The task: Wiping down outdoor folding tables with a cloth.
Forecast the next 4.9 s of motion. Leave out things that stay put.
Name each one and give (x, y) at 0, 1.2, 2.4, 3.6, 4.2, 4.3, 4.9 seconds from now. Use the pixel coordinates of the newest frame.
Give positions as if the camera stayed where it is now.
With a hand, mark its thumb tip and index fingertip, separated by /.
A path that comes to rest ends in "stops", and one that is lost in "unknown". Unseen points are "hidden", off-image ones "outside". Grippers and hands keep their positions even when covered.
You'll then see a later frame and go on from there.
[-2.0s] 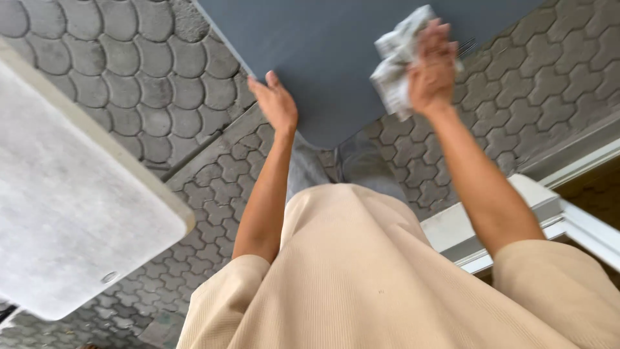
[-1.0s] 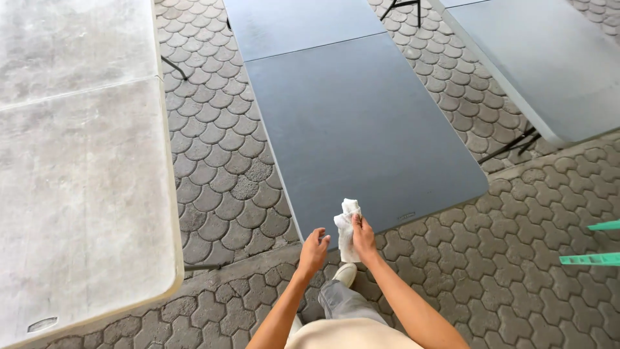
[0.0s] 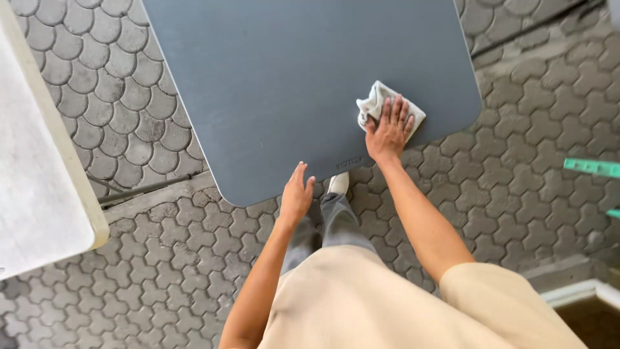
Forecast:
white cleaning cloth: (389, 110) (437, 84) (413, 96) (365, 80) (338, 77) (327, 59) (267, 114)
left hand: (311, 177)/(305, 162) (418, 126)/(407, 105) (361, 135)/(349, 119) (340, 111)/(320, 103) (322, 137)/(313, 129) (313, 165)/(303, 158) (256, 188)/(239, 181)
right hand: (364, 118)/(384, 98) (415, 98)/(430, 72) (406, 118)/(398, 93) (371, 99)/(351, 80) (341, 98)/(327, 77) (320, 84)/(320, 59) (260, 141)/(256, 115)

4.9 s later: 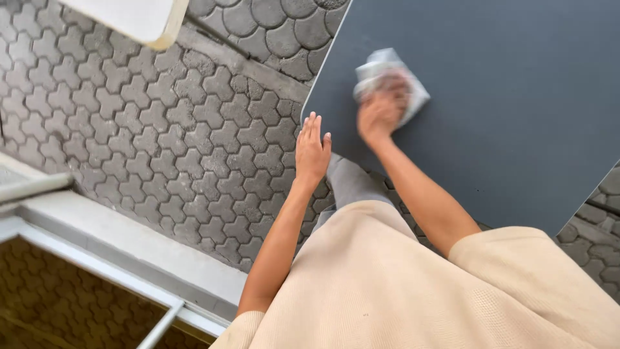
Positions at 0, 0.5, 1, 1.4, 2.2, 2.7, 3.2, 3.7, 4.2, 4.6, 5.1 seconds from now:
white cleaning cloth: (390, 85) (364, 33) (349, 84) (359, 97) (459, 119) (455, 69) outside (434, 2) (456, 42) outside outside
left hand: (327, 136)/(318, 118) (329, 90)/(324, 67) (286, 83)/(291, 66) (300, 64)/(310, 46) (369, 11)/outside outside outside outside outside outside outside
right hand: (361, 101)/(382, 77) (338, 41)/(356, 16) (327, 94)/(345, 69) (341, 102)/(363, 91) (435, 101)/(464, 107) (426, 65)/(444, 66) outside outside (429, 35)/(455, 37) outside outside

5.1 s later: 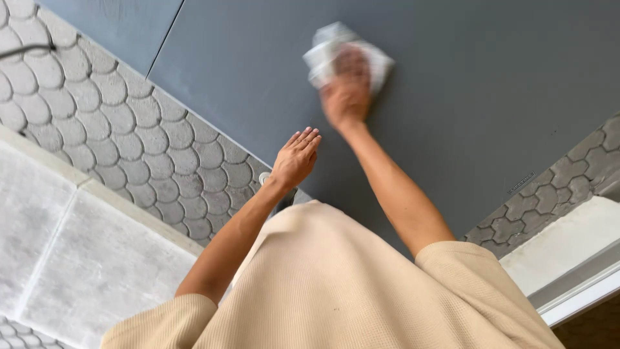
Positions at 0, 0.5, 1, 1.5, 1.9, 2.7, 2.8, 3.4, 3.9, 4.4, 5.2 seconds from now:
white cleaning cloth: (347, 60) (298, 76) (295, 117) (258, 97) (250, 63) (343, 4) (262, 30) (208, 3) (191, 60) (189, 40) outside
left hand: (314, 147)/(317, 132) (249, 172)/(247, 160) (256, 189)/(246, 169) (245, 140)/(233, 119) (232, 97)/(219, 73) (254, 62)/(245, 33) (257, 63)/(248, 34) (213, 88)/(196, 64) (179, 113)/(158, 92) (170, 116)/(150, 95) outside
right hand: (330, 82)/(339, 58) (285, 97)/(291, 73) (284, 135)/(283, 110) (256, 122)/(245, 94) (247, 88)/(235, 58) (309, 27)/outside (264, 53)/(257, 22) (214, 26)/outside (193, 83)/(175, 59) (187, 71)/(177, 40) outside

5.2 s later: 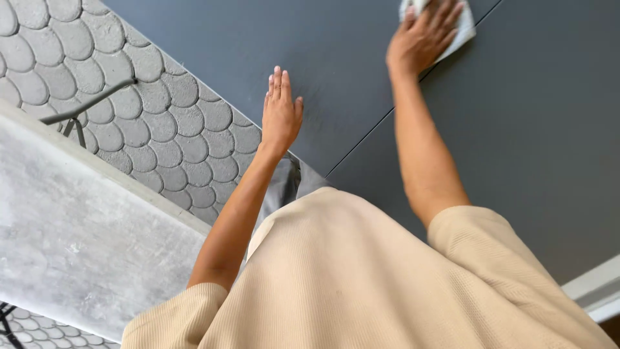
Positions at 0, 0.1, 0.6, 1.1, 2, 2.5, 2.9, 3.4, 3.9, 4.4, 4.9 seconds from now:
white cleaning cloth: (439, 21) (372, 29) outside (402, 86) (230, 53) outside outside outside outside outside outside
left hand: (298, 97)/(284, 72) (307, 89)/(290, 64) (281, 112)/(264, 92) (259, 139)/(243, 117) (233, 82)/(217, 61) (222, 23)/(205, 1) (175, 40)/(160, 22) (134, 73)/(120, 57) (124, 41)/(113, 26) outside outside
right hand: (403, 12)/outside (345, 51)/(365, 22) (371, 9)/outside (370, 91)/(394, 77) (230, 80)/(213, 55) outside outside (170, 7)/outside (151, 11)/outside outside outside

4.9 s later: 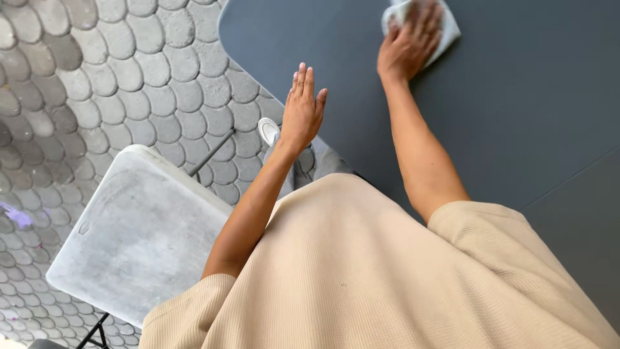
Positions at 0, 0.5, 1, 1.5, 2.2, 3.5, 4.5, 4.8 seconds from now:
white cleaning cloth: (421, 27) (288, 33) (273, 33) outside outside (416, 55) outside outside
left hand: (323, 95)/(308, 75) (262, 103)/(248, 85) (214, 58)/(207, 40) (247, 39)/(242, 16) outside outside outside outside
right hand: (388, 30)/(411, 12) (271, 56)/(271, 28) (254, 49)/(261, 20) outside outside (410, 27)/(423, 44) outside outside

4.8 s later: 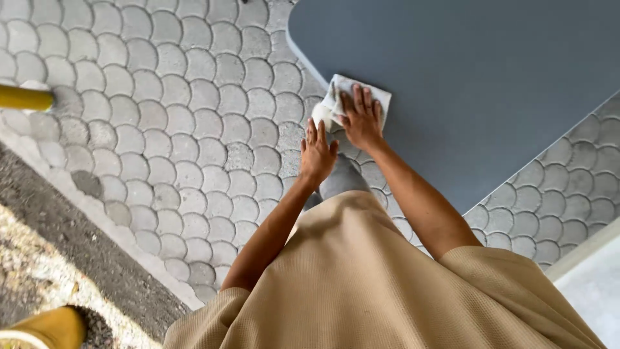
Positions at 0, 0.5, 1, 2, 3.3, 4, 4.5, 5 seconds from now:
white cleaning cloth: (357, 103) (315, 41) (344, 1) outside outside outside outside outside
left hand: (335, 141)/(319, 120) (306, 82)/(293, 60) (301, 19)/outside outside outside outside outside outside
right hand: (340, 116)/(342, 92) (299, 53)/(301, 31) outside outside outside outside outside outside

